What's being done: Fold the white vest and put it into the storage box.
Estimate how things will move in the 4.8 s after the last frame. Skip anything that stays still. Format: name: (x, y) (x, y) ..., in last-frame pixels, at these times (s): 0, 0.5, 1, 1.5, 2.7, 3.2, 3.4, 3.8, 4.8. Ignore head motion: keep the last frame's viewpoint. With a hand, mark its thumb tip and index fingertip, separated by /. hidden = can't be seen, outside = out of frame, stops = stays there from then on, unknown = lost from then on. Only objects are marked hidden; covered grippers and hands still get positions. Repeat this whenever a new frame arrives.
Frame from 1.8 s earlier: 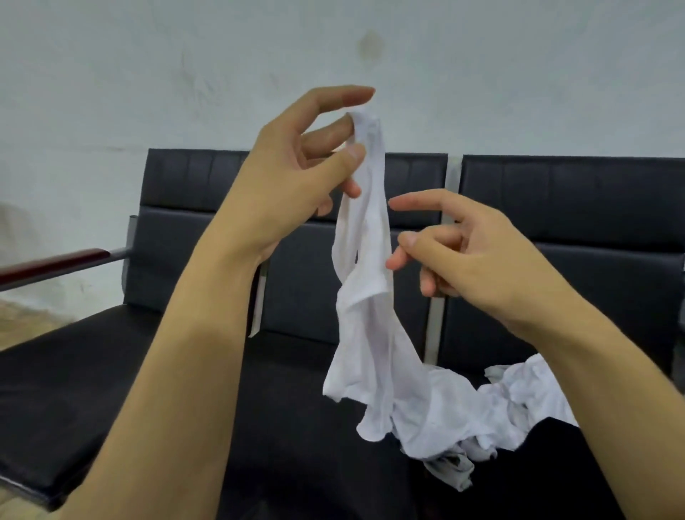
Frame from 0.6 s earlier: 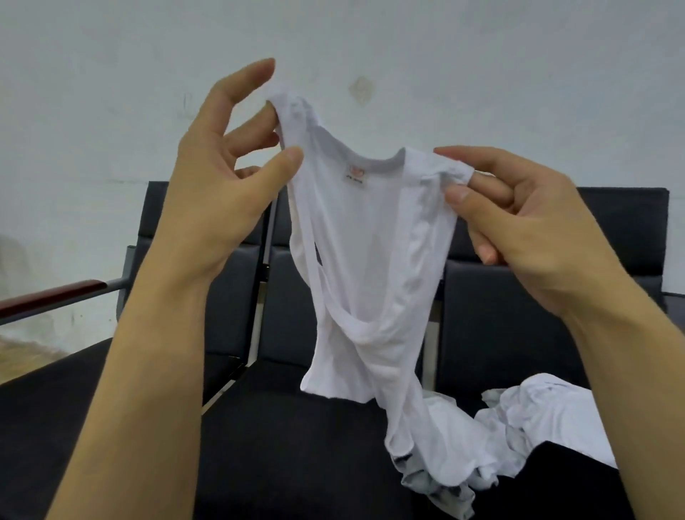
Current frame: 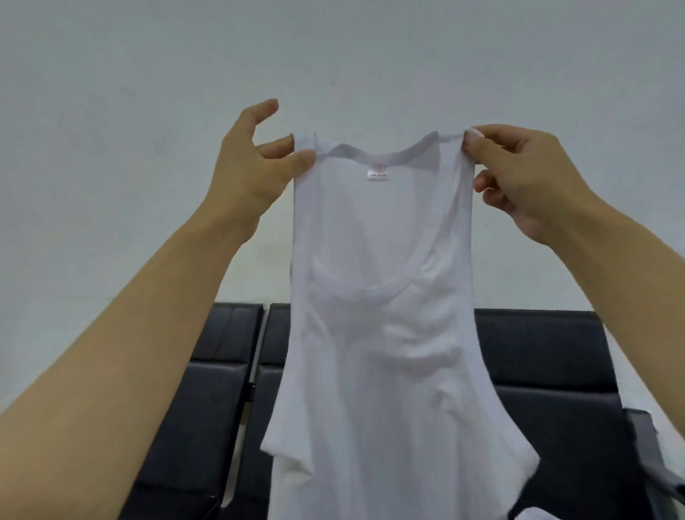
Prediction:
white vest: (385, 397) (386, 451) outside outside outside (402, 511) (396, 484) (411, 484) (436, 392)
left hand: (315, 160)/(283, 112) (349, 258)/(338, 240) (355, 380)/(355, 363) (370, 401)/(367, 374) (392, 403)/(388, 355) (392, 365)/(369, 336) (395, 375)/(376, 352) (392, 426)/(406, 423) (389, 371)/(416, 336)
right hand: (465, 133)/(454, 141) (456, 241)/(446, 248) (430, 374)/(426, 377) (435, 396)/(435, 394) (401, 399)/(393, 378) (391, 334)/(395, 340) (394, 289)/(400, 296) (418, 231)/(429, 237) (463, 91)/(475, 101)

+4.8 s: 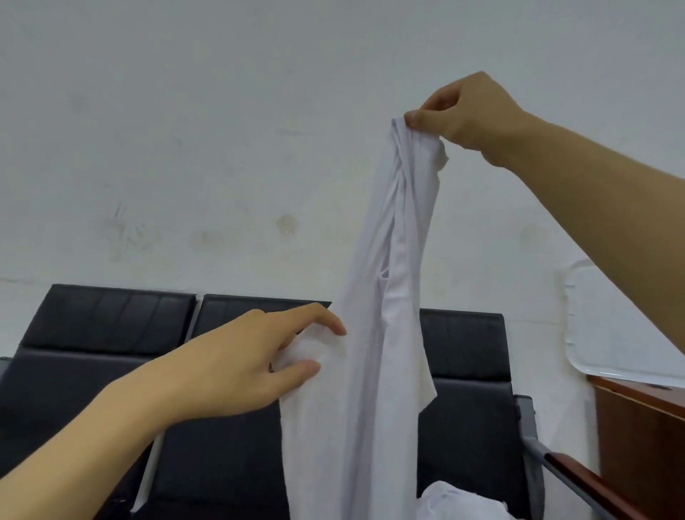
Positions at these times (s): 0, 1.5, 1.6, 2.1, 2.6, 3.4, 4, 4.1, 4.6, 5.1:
white vest: (364, 381) (395, 426) (397, 430) (402, 436) (399, 441) (355, 468) (355, 492) (354, 503) (343, 493) (329, 495)
left hand: (324, 362)/(350, 330) (393, 447)/(364, 417) (392, 439)/(362, 411) (398, 440)/(371, 418) (355, 445)/(340, 435) (345, 380)/(332, 390) (345, 408)/(337, 414) (342, 418)/(333, 425) (319, 388)/(331, 393) (295, 394)/(290, 402)
right hand: (408, 113)/(418, 124) (404, 184)/(411, 185) (406, 184)/(414, 186) (409, 192)/(417, 193) (429, 209)/(437, 211) (421, 343)/(425, 346) (359, 446)/(356, 450) (360, 467)/(361, 473) outside (355, 441)/(346, 446)

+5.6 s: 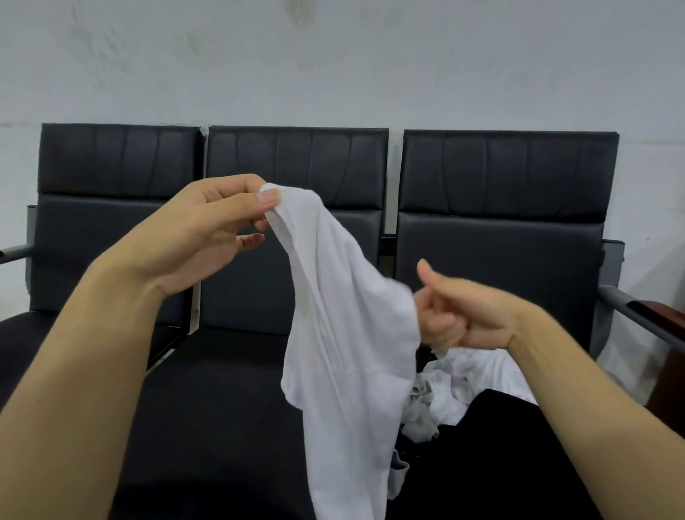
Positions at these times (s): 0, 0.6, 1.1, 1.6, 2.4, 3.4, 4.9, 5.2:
white vest: (348, 343) (324, 349) (340, 345) (324, 324) (278, 230) (248, 483) (225, 474) (228, 462)
left hand: (283, 201)/(275, 220) (268, 210)/(261, 226) (260, 220)/(252, 234) (229, 197)/(226, 216) (199, 139)/(208, 129) (194, 440)/(198, 430) (185, 499)/(186, 505) (194, 432)/(199, 435)
right hand: (403, 270)/(426, 321) (366, 281)/(378, 300) (391, 258)/(394, 274) (395, 220)/(394, 213) (343, 141)/(345, 146) (309, 410)/(309, 415) (303, 469)/(304, 470) (293, 411)/(297, 418)

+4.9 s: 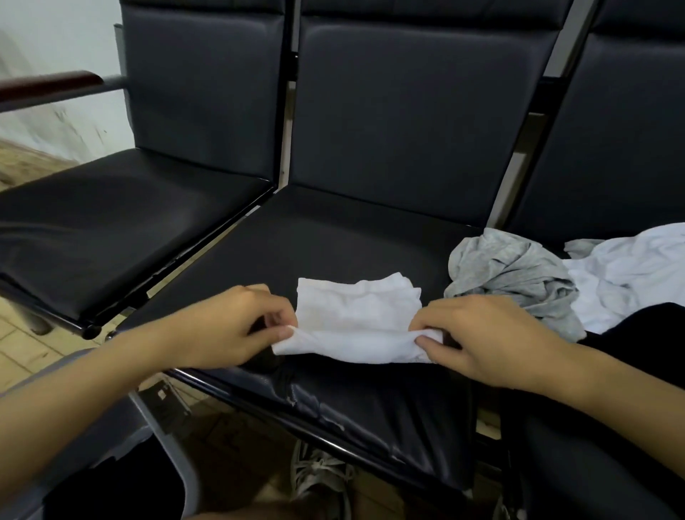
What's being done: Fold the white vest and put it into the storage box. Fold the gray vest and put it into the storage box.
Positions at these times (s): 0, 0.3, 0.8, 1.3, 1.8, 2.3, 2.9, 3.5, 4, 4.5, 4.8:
white vest: (355, 322) (350, 310) (350, 307) (292, 311) hidden outside (110, 512) outside outside hidden hidden
gray vest: (512, 274) (512, 274) (512, 274) (512, 274) (512, 274) (512, 274) (512, 274) (512, 274) (512, 274) (520, 294) (502, 290)
left hand: (291, 334)/(292, 340) (296, 277)/(301, 281) (317, 297)/(311, 290) (260, 297)/(253, 285) outside outside (124, 456)/(128, 434) (110, 456)/(119, 425) (296, 326)/(304, 286) (497, 326)/(493, 309) (466, 288)/(459, 288)
right hand: (420, 338)/(415, 339) (403, 278)/(407, 286) (378, 288)/(390, 290) (359, 306)/(376, 299) (115, 452)/(117, 435) (109, 457)/(112, 459) (139, 433)/(142, 440) (207, 415)/(218, 424) (534, 326)/(537, 332) (578, 336)/(565, 307) (559, 314)/(561, 308)

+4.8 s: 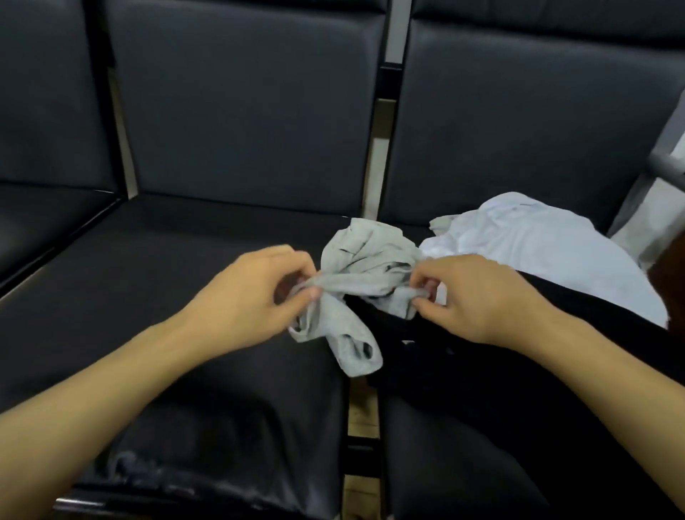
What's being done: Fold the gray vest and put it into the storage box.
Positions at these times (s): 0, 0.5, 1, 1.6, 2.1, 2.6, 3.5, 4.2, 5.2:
gray vest: (359, 284) (289, 265) (295, 233) (282, 195) (295, 89) (259, 257) (400, 219) (428, 247) (363, 193)
left hand: (319, 291)/(311, 292) (190, 71)/(194, 80) outside outside unknown
right hand: (412, 299)/(414, 292) (441, 192)/(447, 184) (317, 187)/(370, 193) (442, 74)/(430, 109) outside unknown

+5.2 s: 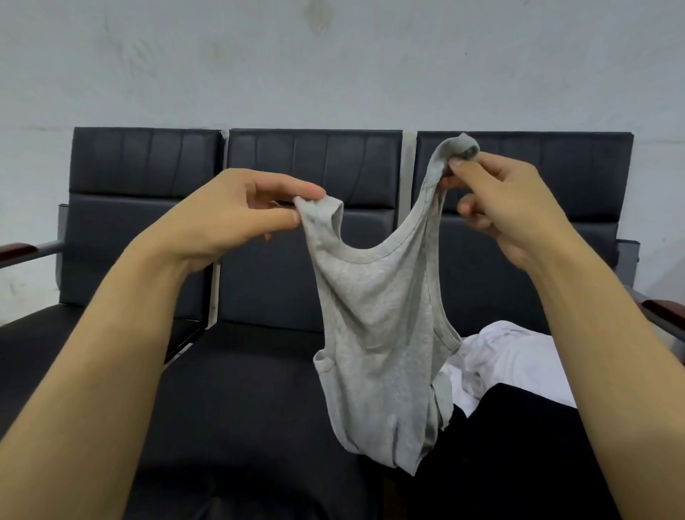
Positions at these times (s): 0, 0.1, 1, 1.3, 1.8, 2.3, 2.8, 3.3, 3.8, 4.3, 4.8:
gray vest: (383, 338) (380, 338) (339, 136) (307, 122) (366, 213) (347, 335) (346, 399) (348, 413) (349, 416) (342, 413) (343, 411)
left hand: (298, 218)/(321, 202) (298, 209)/(317, 187) outside outside outside (300, 153)/(305, 152) (328, 245)/(331, 244) (332, 249)/(335, 249) (329, 264)/(335, 264) (325, 243)/(329, 247) (326, 232)/(327, 235)
right hand: (458, 159)/(442, 166) (459, 159)/(442, 167) outside outside outside (421, 199)/(409, 206) (440, 265)/(422, 278) (442, 263)/(423, 270) (418, 279)/(411, 282) (424, 248)/(432, 255) (422, 256)/(421, 254)

